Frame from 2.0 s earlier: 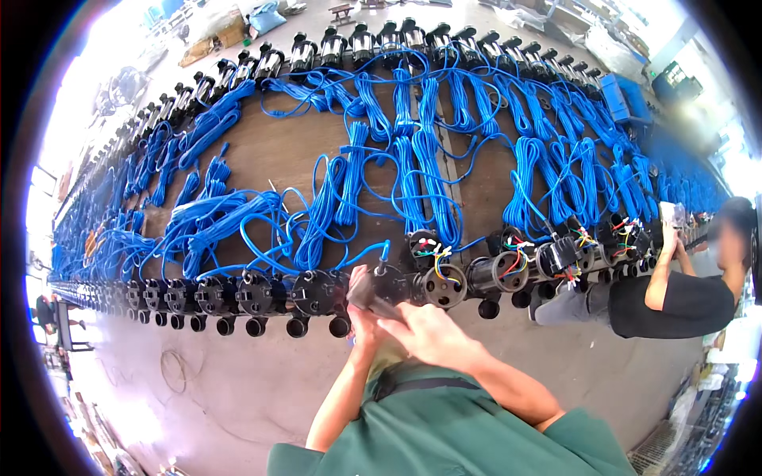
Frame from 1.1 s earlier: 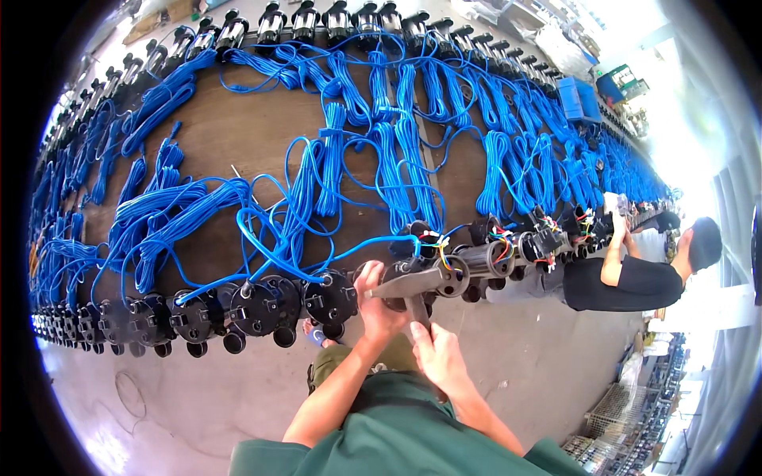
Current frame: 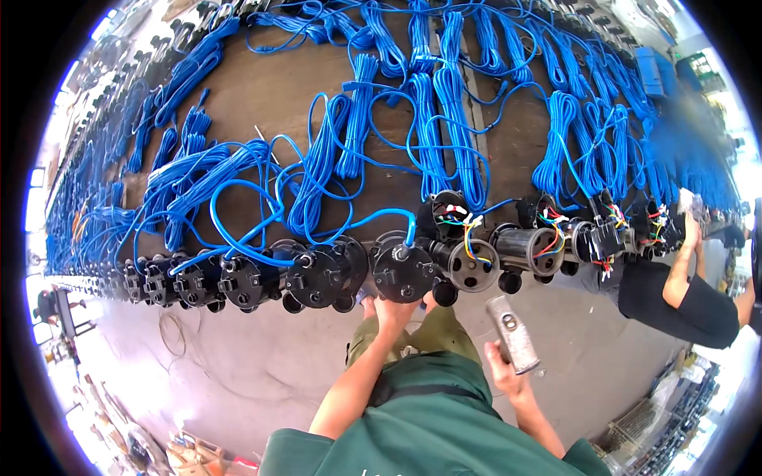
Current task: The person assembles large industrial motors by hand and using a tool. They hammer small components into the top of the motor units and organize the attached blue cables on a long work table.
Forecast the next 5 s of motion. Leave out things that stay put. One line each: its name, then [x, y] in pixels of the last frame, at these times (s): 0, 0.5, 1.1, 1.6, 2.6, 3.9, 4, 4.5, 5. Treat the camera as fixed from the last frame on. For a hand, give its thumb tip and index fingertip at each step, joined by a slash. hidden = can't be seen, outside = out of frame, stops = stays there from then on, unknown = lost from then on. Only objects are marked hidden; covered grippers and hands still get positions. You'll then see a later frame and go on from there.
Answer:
steel hammer with dark handle: [510, 339] [488, 336] [611, 277] [603, 238] [622, 252] stops
black motor cap with blue cable: [446, 212] [446, 212] [446, 212] [446, 212] [477, 227] [507, 223] [506, 228] [501, 236] [492, 244]
black motor cap with blue cable: [602, 242] [602, 242] [597, 236] [581, 198] stops
left hand: [419, 291]/[410, 278] [415, 290]/[403, 278] [592, 260]/[591, 212] [561, 180]/[544, 152] [465, 225]/[469, 213] [507, 255]/[486, 252] [491, 255]/[472, 242] [488, 258]/[455, 225] [488, 262]/[446, 223]
right hand: [488, 344]/[491, 354] [477, 354]/[474, 352] [606, 292]/[605, 304] [600, 265]/[607, 264] [479, 176]/[460, 192] [502, 179]/[487, 193] [502, 190]/[489, 201] [505, 199]/[498, 203] [498, 208]/[502, 203]

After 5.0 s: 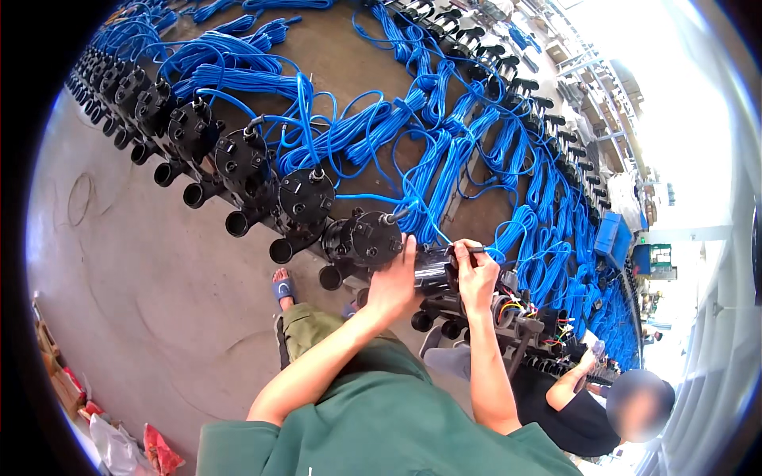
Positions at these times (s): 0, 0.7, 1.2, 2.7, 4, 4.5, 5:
steel hammer with dark handle: [527, 336] [527, 336] hidden [535, 341] [508, 287] [476, 296] [446, 275]
black motor cap with blue cable: [436, 271] [420, 267] [422, 273] [426, 275] [423, 275] [428, 277] [423, 273]
left hand: [419, 289]/[408, 238] [422, 290]/[402, 248] [401, 293]/[386, 243] [427, 314]/[420, 244] [424, 302]/[423, 248] [424, 303]/[429, 249] [423, 301]/[424, 244]
right hand: [459, 243]/[459, 244] [431, 247]/[433, 247] [429, 256]/[433, 256] [506, 348]/[498, 360] [477, 305]/[479, 294] [461, 321]/[468, 325] [437, 305]/[440, 308]

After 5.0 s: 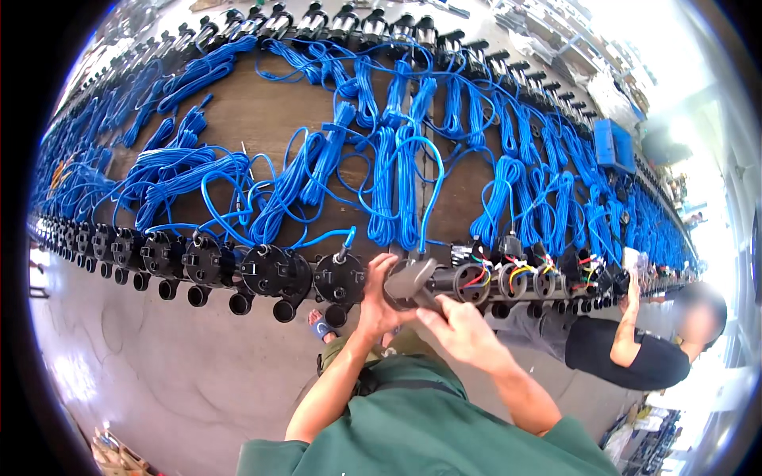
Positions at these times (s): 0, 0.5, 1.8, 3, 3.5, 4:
steel hammer with dark handle: [416, 284] [452, 284] [458, 325] [467, 328] [446, 339] [430, 339]
black motor cap with blue cable: [404, 284] [401, 284] [379, 305] [384, 300] [382, 301] [386, 296]
left hand: [420, 307]/[395, 256] [414, 309]/[390, 259] [396, 330]/[379, 310] [398, 333]/[383, 314] [397, 333]/[383, 309] [398, 325]/[389, 309]
right hand: [425, 312]/[433, 311] [450, 313]/[455, 309] [460, 339]/[453, 355] [459, 344]/[460, 358] [443, 350]/[447, 343] [442, 346]/[448, 338]

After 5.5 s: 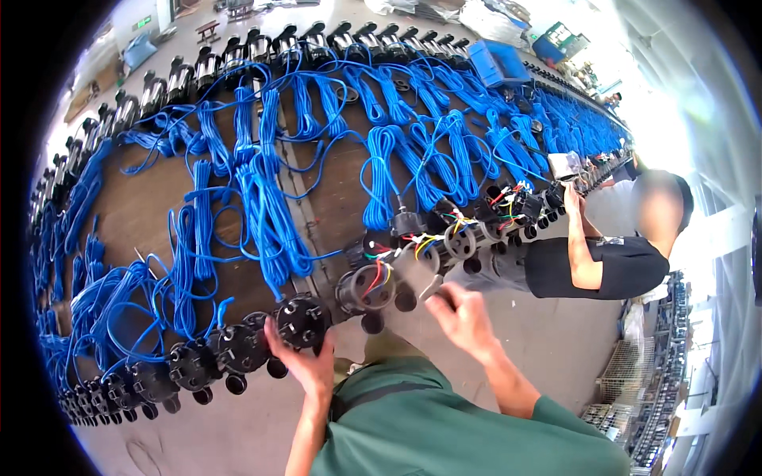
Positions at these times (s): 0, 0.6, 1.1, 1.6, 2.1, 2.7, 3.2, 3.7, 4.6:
steel hammer with dark handle: [421, 277] [465, 242] [474, 239] stops
black motor cap with blue cable: [371, 248] [339, 253] [362, 235] [392, 245] [388, 257] [385, 255] [383, 268] [365, 292] [366, 292]
left hand: [326, 332]/[268, 323] [333, 249]/[324, 248] [351, 268]/[349, 253] [403, 278]/[388, 289] [392, 288]/[349, 285] [374, 283]/[335, 257] [391, 299]/[337, 274] [385, 309]/[342, 284] [372, 289]/[353, 270]
right hand: [426, 300]/[434, 299] [467, 256]/[478, 242] [356, 193]/[350, 224] [369, 220]/[366, 249] [371, 224]/[369, 243] [367, 223]/[369, 242] [374, 237]/[371, 248] [354, 265]/[360, 265] [334, 208]/[349, 229]

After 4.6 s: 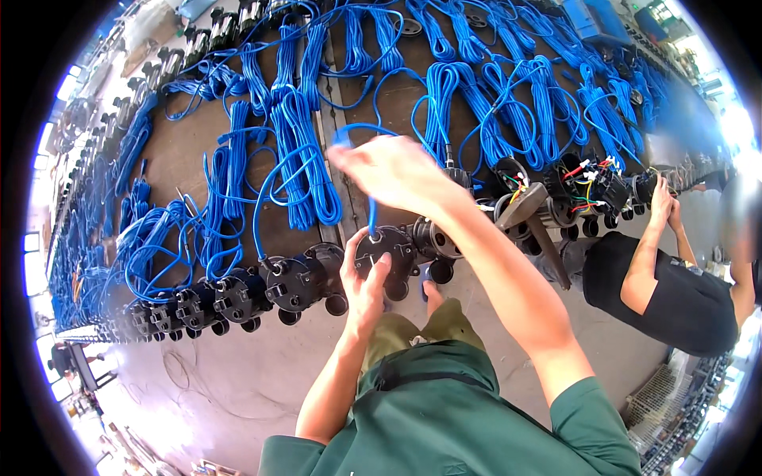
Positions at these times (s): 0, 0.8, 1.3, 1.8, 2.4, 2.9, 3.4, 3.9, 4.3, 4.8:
steel hammer with dark handle: [530, 218] [536, 285] [459, 253] [486, 252] [409, 263] [443, 249] [460, 262] [474, 338] [440, 308] [461, 338]
black motor cap with blue cable: [385, 255] [388, 261] [392, 254] [400, 252] [399, 256] [398, 258] [390, 259] [395, 269] [398, 259] [399, 263]
left hand: [387, 255]/[372, 228] [392, 261]/[375, 230] [401, 257]/[367, 223] [423, 270]/[378, 225] [421, 272]/[377, 229] [419, 275]/[376, 231] [413, 280]/[357, 243] [412, 288]/[403, 282] [412, 280]/[404, 270] [416, 293]/[405, 284]
right hand: [337, 157]/[365, 181] [505, 304]/[509, 302] [463, 294]/[471, 289] [469, 293]/[484, 302] [418, 287]/[434, 278] [456, 291]/[469, 291] [463, 300]/[467, 291] [472, 332]/[477, 324] [454, 306]/[460, 303] [464, 334]/[468, 329]

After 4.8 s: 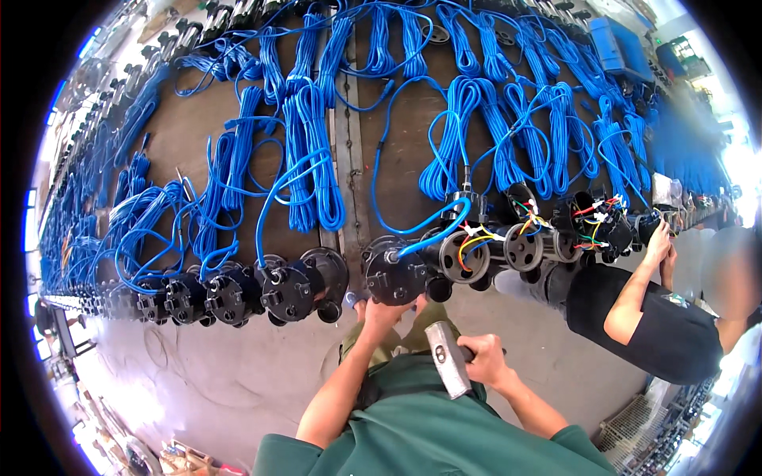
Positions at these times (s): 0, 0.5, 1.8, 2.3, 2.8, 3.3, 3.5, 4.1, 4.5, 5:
steel hammer with dark handle: [451, 358] [503, 299] [456, 300] [462, 345] [446, 344] [452, 278] [457, 297] [499, 306] [460, 344] [440, 359]
left hand: [409, 306]/[398, 296] [413, 301]/[402, 284] [413, 304]/[405, 288] [408, 314]/[383, 289] [406, 311]/[382, 287] [423, 284]/[382, 240] [423, 286]/[383, 243] [409, 316]/[375, 289] [412, 300]/[400, 285] [411, 295]/[402, 283]
right hand: [455, 355]/[459, 351] [486, 318]/[480, 330] [449, 327]/[454, 333] [460, 342]/[465, 336] [456, 339]/[460, 337] [453, 300]/[465, 288] [435, 320]/[444, 305] [473, 325]/[477, 316] [463, 347]/[467, 338] [445, 351]/[452, 343]

